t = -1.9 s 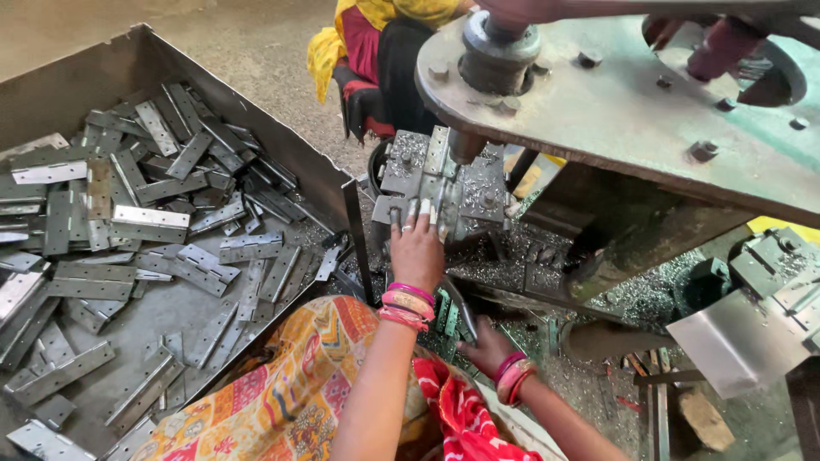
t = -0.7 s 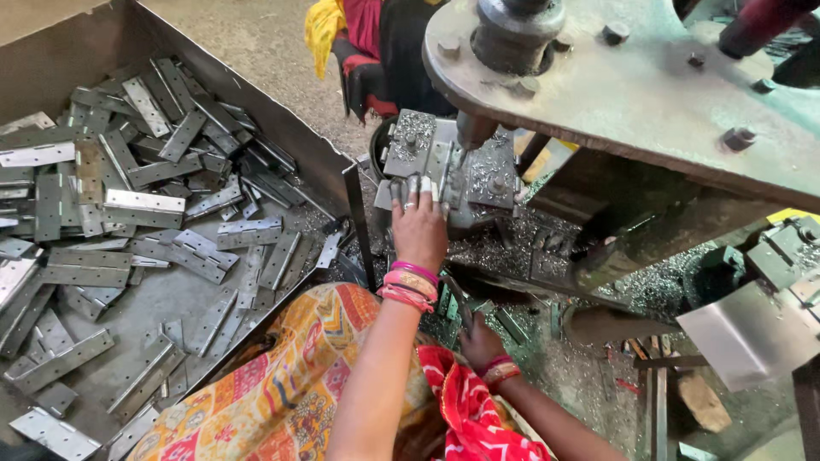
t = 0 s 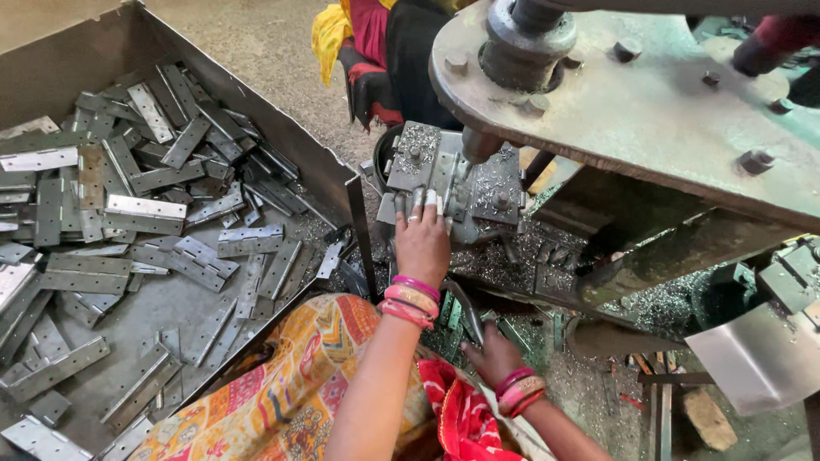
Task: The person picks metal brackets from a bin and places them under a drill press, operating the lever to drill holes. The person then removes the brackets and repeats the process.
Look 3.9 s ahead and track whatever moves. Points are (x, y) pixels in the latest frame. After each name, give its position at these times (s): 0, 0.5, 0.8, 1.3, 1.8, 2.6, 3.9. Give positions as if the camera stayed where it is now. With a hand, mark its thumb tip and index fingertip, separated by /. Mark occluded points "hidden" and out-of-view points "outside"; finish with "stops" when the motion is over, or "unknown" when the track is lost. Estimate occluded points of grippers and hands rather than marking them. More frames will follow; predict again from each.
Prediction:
steel hinge with holes: (445, 182) (450, 170) (451, 156) (450, 155) (450, 158) (425, 208) (439, 201)
left hand: (446, 221)/(437, 215) (451, 213)/(445, 207) (448, 193)/(444, 189) (439, 192)/(439, 188) (444, 196)/(440, 188) (445, 221)/(442, 208) (437, 221)/(432, 207)
right hand: (466, 342)/(483, 328) (461, 343)/(475, 329) (463, 338)/(481, 324) (465, 340)/(482, 331) (468, 336)/(483, 320) (469, 330)/(486, 307) (461, 337)/(479, 324)

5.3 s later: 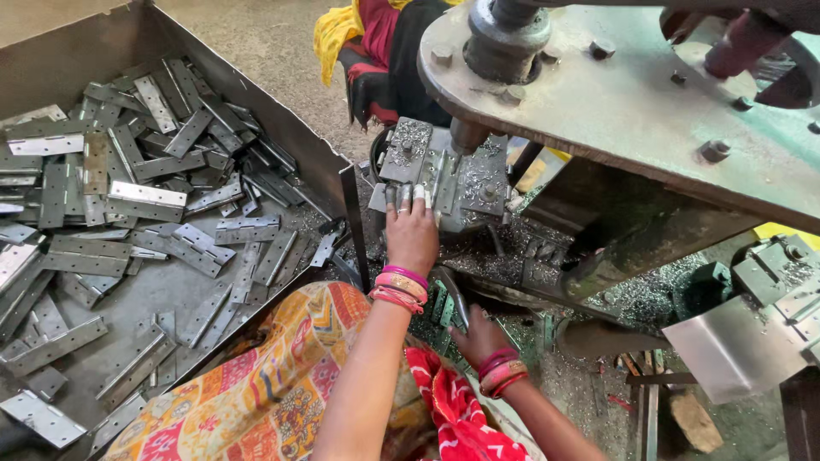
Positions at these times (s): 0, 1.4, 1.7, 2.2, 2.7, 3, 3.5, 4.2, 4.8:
steel hinge with holes: (437, 182) (443, 155) (446, 144) stops
steel hinge with holes: (250, 273) (250, 273) (250, 273) (250, 273) (240, 272) (242, 276) (241, 275) (385, 202) (432, 202)
curved metal drill press lever: (456, 298) (452, 303) (464, 288) (471, 279) (479, 280) (482, 281) (481, 282) (462, 295) (464, 289)
left hand: (433, 218)/(425, 212) (446, 189)/(439, 178) (389, 254)/(379, 235) (275, 268)/(253, 253) (265, 266)/(262, 261) (261, 270)/(256, 261) (266, 273)/(265, 267) (367, 225)/(355, 217) (437, 226)/(419, 208)
right hand: (452, 330)/(472, 318) (448, 331)/(463, 319) (458, 323)/(475, 305) (472, 318)/(496, 312) (481, 316)/(501, 307) (483, 318)/(504, 309) (480, 318)/(500, 308) (458, 326)/(480, 322) (457, 320)/(482, 305)

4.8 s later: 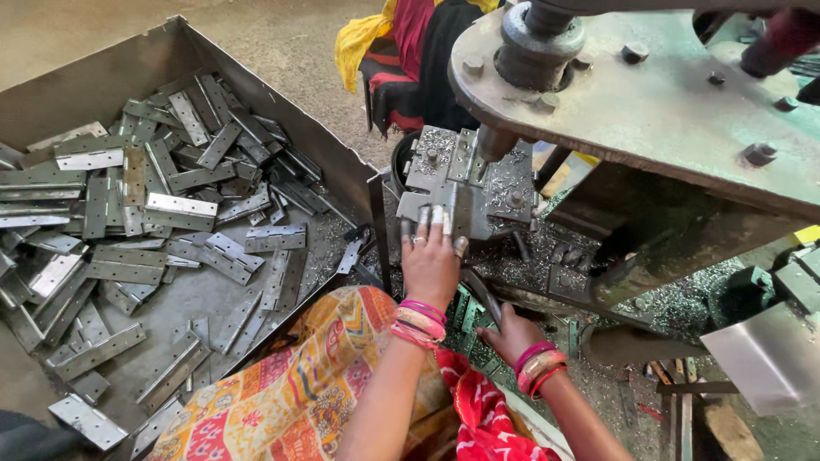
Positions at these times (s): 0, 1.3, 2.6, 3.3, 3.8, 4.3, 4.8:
steel hinge with holes: (455, 213) (461, 186) (465, 165) (463, 211) (438, 203) (434, 200) (464, 199)
curved metal drill press lever: (486, 298) (480, 314) (479, 303) (481, 308) (481, 307) (478, 304) (474, 310)
left hand: (460, 236)/(442, 218) (466, 219)/(453, 204) (466, 209)/(457, 203) (463, 248)/(458, 228) (480, 220)/(470, 210) (443, 214)/(418, 191) (463, 218)/(452, 204)
right hand: (479, 329)/(504, 314) (477, 341)/(492, 330) (476, 337)/(496, 331) (472, 336)/(495, 332) (473, 333)/(494, 326) (470, 332)/(490, 328) (470, 337)/(486, 332)

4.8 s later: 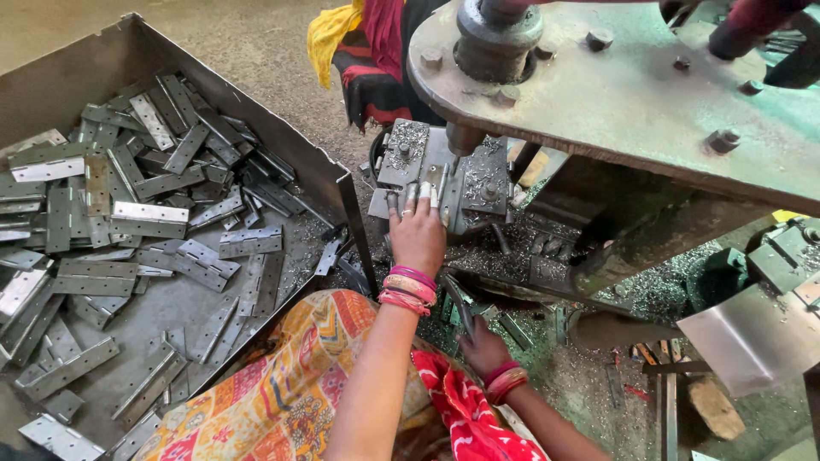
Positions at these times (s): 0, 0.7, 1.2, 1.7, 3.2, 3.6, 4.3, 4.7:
steel hinge with holes: (442, 196) (438, 182) (442, 166) (439, 152) (444, 139) stops
steel hinge with holes: (260, 284) (260, 284) (260, 284) (260, 284) (260, 284) (256, 275) (315, 222) (434, 208)
curved metal drill press lever: (460, 306) (457, 309) (463, 313) (465, 297) (481, 276) (491, 275) (472, 286) (467, 294)
left hand: (441, 216)/(430, 202) (437, 202)/(429, 197) (438, 206)/(435, 202) (438, 197)/(433, 193) (271, 288)/(242, 274) (273, 278)/(253, 268) (326, 243)/(325, 221) (455, 238)/(422, 217)
right hand: (457, 334)/(473, 328) (456, 335)/(470, 324) (460, 338)/(477, 326) (461, 333)/(481, 323) (479, 312)/(502, 305) (492, 310)/(512, 300) (469, 318)/(489, 312) (462, 328)/(484, 317)

